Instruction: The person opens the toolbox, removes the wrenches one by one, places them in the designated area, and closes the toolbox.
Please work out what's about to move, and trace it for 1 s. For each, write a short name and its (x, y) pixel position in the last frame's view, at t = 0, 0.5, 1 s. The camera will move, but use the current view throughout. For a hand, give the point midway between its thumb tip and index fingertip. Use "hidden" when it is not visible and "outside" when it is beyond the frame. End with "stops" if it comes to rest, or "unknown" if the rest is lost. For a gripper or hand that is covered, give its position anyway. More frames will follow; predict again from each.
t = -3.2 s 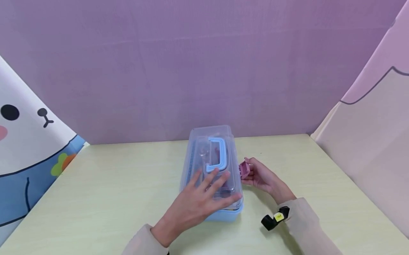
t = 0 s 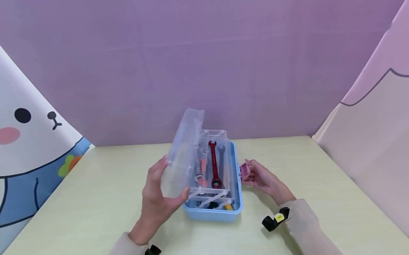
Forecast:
left hand: (176, 174) (164, 175) (159, 181)

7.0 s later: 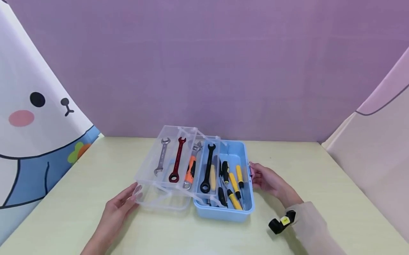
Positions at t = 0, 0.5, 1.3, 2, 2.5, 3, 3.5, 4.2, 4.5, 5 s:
right hand: (250, 169) (250, 163) (230, 147) (209, 149) (206, 150) (204, 157) (203, 159) (204, 159) (202, 159) (201, 156)

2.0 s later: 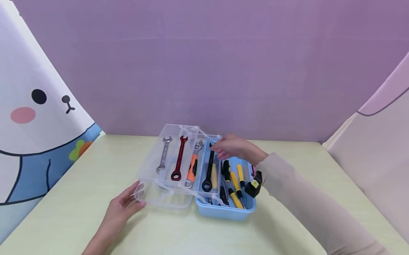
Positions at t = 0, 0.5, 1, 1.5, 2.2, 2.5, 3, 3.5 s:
black combination wrench: (210, 166) (210, 166) (209, 167) (208, 166) (207, 166) (207, 165) (207, 162) (219, 156)
right hand: (211, 148) (208, 149) (206, 156) (205, 158) (205, 158) (204, 158) (203, 155) (214, 148)

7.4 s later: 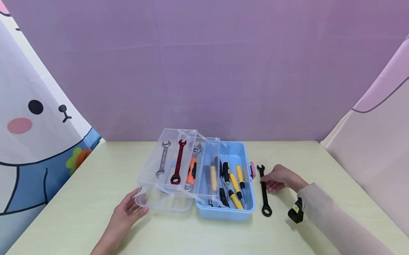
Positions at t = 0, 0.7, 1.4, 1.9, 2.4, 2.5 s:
right hand: (262, 183) (260, 161) (240, 148) (219, 146) (201, 153) (199, 155)

